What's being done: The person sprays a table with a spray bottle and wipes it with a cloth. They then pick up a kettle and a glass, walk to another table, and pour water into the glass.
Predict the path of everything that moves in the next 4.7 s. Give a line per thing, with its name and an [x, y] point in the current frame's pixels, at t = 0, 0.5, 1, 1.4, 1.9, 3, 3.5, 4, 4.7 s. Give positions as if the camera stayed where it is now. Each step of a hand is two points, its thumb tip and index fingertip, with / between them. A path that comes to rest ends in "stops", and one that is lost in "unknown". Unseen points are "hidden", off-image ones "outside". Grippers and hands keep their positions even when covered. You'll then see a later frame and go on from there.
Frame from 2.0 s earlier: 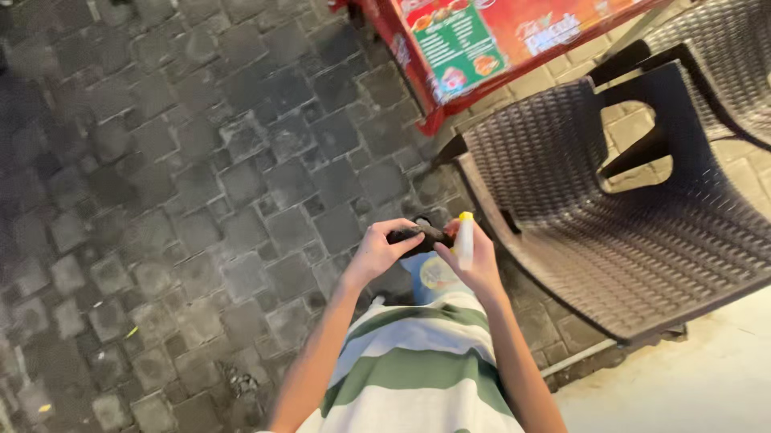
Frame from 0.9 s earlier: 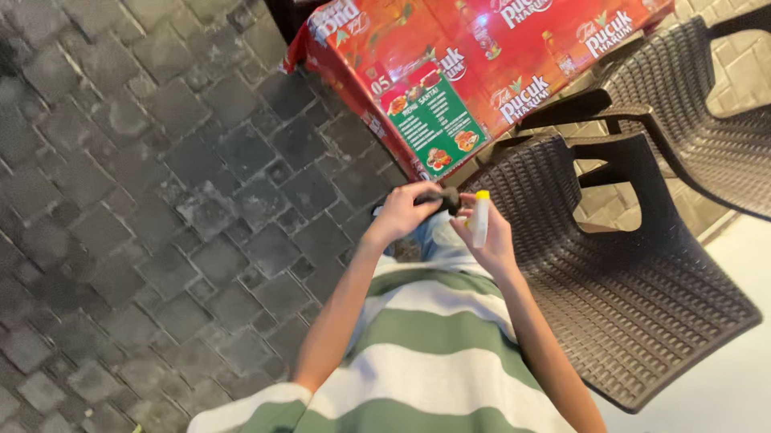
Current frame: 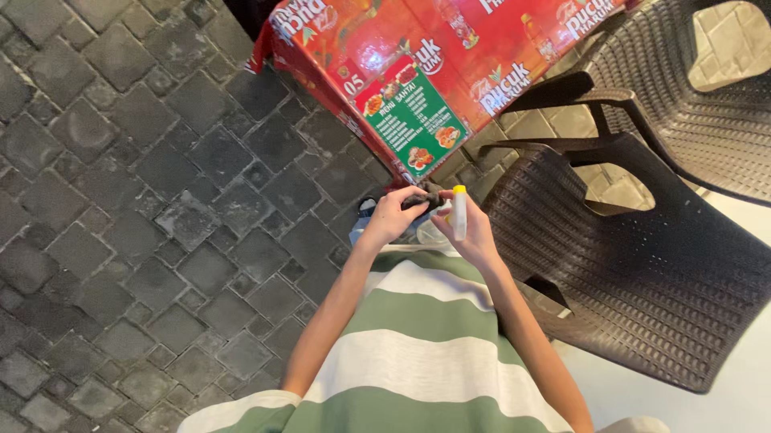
clear spray bottle with yellow nozzle: [451, 221] [482, 167] [482, 101] [470, 118] [461, 136] [458, 128] [469, 140] [536, 86] [545, 33]
dark cloth: [422, 202] [446, 174] [455, 139] [447, 142] [445, 160] [444, 154] [462, 164] [498, 108] [507, 84]
left hand: [426, 206]/[425, 196] [442, 175]/[439, 166] [453, 139]/[444, 138] [439, 146]/[432, 135] [435, 156]/[430, 148] [437, 145]/[433, 140] [453, 152]/[452, 149] [508, 104]/[495, 97] [513, 74]/[505, 67]
right hand: [434, 220]/[442, 196] [468, 179]/[470, 155] [471, 116]/[465, 92] [453, 116]/[455, 115] [441, 122]/[438, 122] [434, 111]/[436, 119] [448, 124]/[451, 130] [522, 70]/[519, 71] [521, 33]/[550, 6]

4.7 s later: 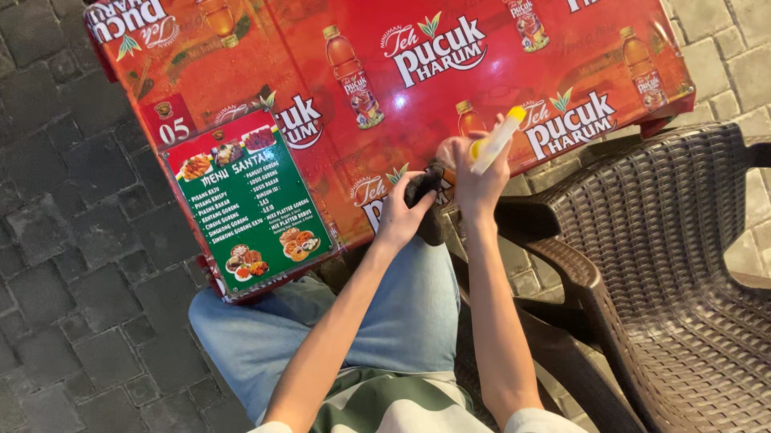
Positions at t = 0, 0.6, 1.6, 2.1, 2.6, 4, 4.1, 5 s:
dark cloth: [425, 202] [397, 226] [352, 192] [315, 179] [312, 206] [233, 210] [213, 167] [262, 131]
left hand: [435, 191]/[428, 178] [394, 197]/[396, 195] [295, 240]/[297, 237] [227, 237]/[229, 236] [223, 241]/[223, 232] [183, 263]/[181, 225] [190, 259]/[187, 222] [195, 252]/[196, 218]
right hand: [457, 139]/[501, 113] [418, 218]/[418, 187] [336, 213]/[323, 178] [299, 210]/[284, 174] [305, 242]/[288, 217] [221, 246]/[193, 223] [212, 202]/[184, 179] [245, 152]/[230, 118]

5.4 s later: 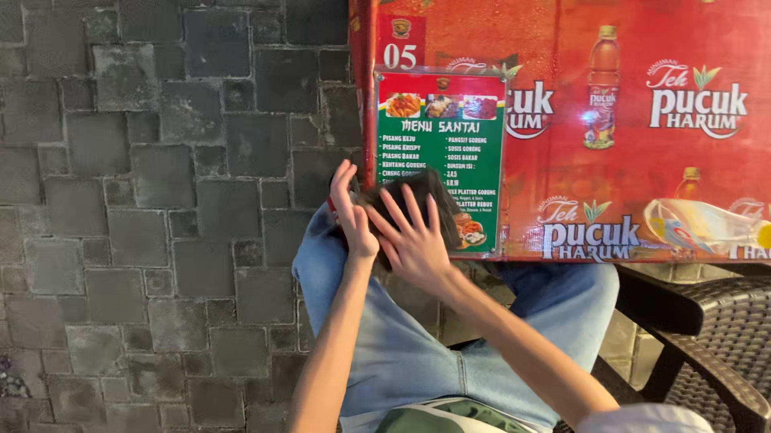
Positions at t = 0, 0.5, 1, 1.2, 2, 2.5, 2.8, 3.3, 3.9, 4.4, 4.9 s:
dark cloth: [412, 214] [504, 234] [583, 210] [526, 254] [522, 180] [563, 97] [555, 162] [527, 96] [463, 66] [496, 6] outside
left hand: [356, 209]/[351, 168] [401, 215]/[395, 189] [448, 241]/[445, 217] [492, 255]/[490, 234] [465, 209]/[465, 193] [464, 165]/[465, 150] [457, 138]/[456, 127] [459, 137]/[451, 120] [454, 137]/[441, 123] [457, 137]/[442, 128] [466, 142]/[439, 101]
right hand: [380, 240]/[369, 206] [466, 241]/[484, 207] [541, 205]/[569, 173] [489, 261]/[509, 230] [486, 185]/[493, 151] [523, 81]/[550, 43] [512, 163]/[527, 126] [491, 103]/[499, 66] [436, 95]/[423, 54] [468, 34]/outside outside

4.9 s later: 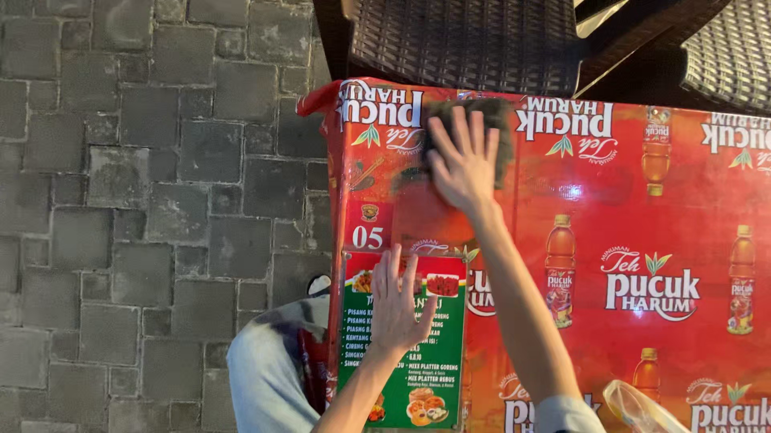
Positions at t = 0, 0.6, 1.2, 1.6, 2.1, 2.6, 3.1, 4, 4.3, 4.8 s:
dark cloth: [467, 142] [433, 114] [394, 110] [419, 180] [396, 202] [362, 244] [370, 274] [384, 378] [487, 393] [537, 403]
left hand: [434, 295]/[410, 254] [439, 296]/[409, 251] [442, 298]/[409, 252] [447, 299]/[413, 251] [448, 302]/[416, 253] [350, 318]/[344, 295] [317, 352]/[330, 325] [336, 383]/[333, 332] [368, 393]/[363, 343] [411, 414]/[413, 366]
right hand: [430, 160]/[430, 125] [395, 128]/[398, 89] [365, 133]/[361, 90] [410, 226]/[390, 188] [396, 247]/[369, 223] [348, 273]/[332, 247] [360, 305]/[341, 264] [339, 383]/[332, 353] [449, 371]/[457, 341] [492, 388]/[506, 359]

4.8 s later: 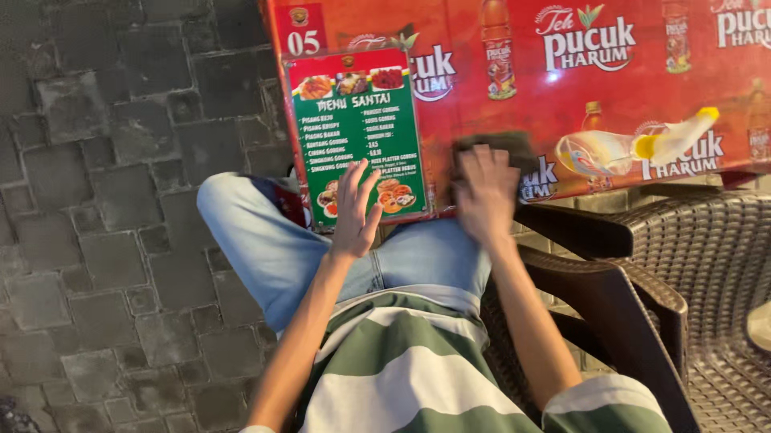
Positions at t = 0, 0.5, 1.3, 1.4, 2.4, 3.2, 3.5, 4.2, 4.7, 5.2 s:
clear spray bottle with yellow nozzle: [629, 149] [629, 149] [692, 260] [688, 264] [677, 276] [666, 262] [670, 265] [686, 248] stops
dark cloth: [494, 171] [478, 194] [478, 194] [478, 194] [478, 194] [478, 194] [478, 194] [478, 194] [472, 167] [416, 136]
left hand: [380, 204]/[376, 170] [475, 220]/[482, 202] [622, 284]/[650, 245] [621, 291]/[657, 254] [603, 284]/[630, 255] [603, 283]/[635, 242] [606, 282]/[637, 240] [581, 254]/[562, 245] [399, 193]/[393, 192] [316, 177]/[302, 159]
right hand: [458, 186]/[465, 151] [543, 171]/[588, 177] [670, 254]/[711, 254] [669, 253]/[706, 259] [668, 264]/[697, 270] [656, 265]/[679, 257] [654, 266]/[685, 261] [585, 265]/[594, 261] [439, 168]/[449, 128] [385, 144]/[378, 110]

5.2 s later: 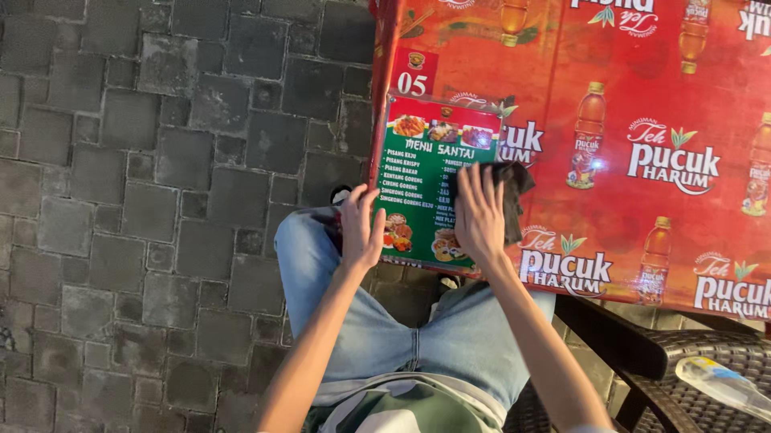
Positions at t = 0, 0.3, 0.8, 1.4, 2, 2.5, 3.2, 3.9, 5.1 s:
dark cloth: [494, 200] [467, 212] [425, 219] [455, 227] [457, 234] [417, 174] [409, 214] [478, 234] [510, 261]
left hand: [385, 207]/[376, 186] [379, 208]/[372, 183] [371, 208]/[369, 187] [372, 215]/[369, 189] [374, 213]/[367, 190] [372, 213]/[367, 190] [348, 206]/[363, 190] [380, 219]/[384, 201] [504, 245]/[497, 228]
right hand: [458, 196]/[463, 164] [443, 228]/[433, 196] [398, 246]/[394, 218] [429, 249]/[419, 215] [435, 260]/[428, 228] [392, 192]/[388, 156] [387, 242]/[377, 211] [466, 250]/[464, 217] [540, 242]/[548, 236]

